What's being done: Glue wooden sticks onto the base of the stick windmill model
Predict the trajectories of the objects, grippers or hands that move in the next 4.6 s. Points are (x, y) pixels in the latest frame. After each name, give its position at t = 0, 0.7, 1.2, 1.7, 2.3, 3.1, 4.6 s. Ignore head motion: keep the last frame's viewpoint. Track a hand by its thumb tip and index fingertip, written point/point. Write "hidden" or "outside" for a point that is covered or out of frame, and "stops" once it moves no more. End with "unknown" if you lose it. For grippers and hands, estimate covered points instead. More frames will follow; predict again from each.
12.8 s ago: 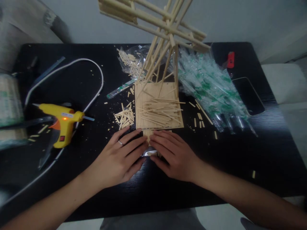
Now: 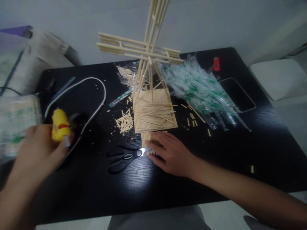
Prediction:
yellow hot glue gun: (59, 127) (65, 130) (67, 129) stops
left hand: (71, 133)/(58, 135) (84, 136)/(80, 131) (141, 158)/(143, 145) (143, 155)/(143, 135) (142, 155)/(141, 141) (142, 155)/(143, 140) (142, 156)/(149, 142)
right hand: (150, 155)/(145, 145) (149, 154)/(145, 145) (150, 155)/(144, 144) (149, 154)/(146, 144) (150, 154)/(146, 142) (151, 154)/(146, 142) (159, 147)/(147, 140)

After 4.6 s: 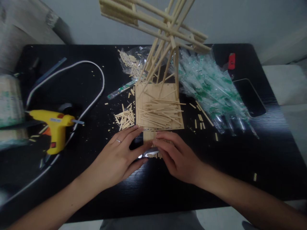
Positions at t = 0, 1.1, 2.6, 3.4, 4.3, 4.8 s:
right hand: (163, 149)/(152, 142) (171, 130)/(170, 130) (152, 157)/(149, 149) (152, 157)/(148, 147) stops

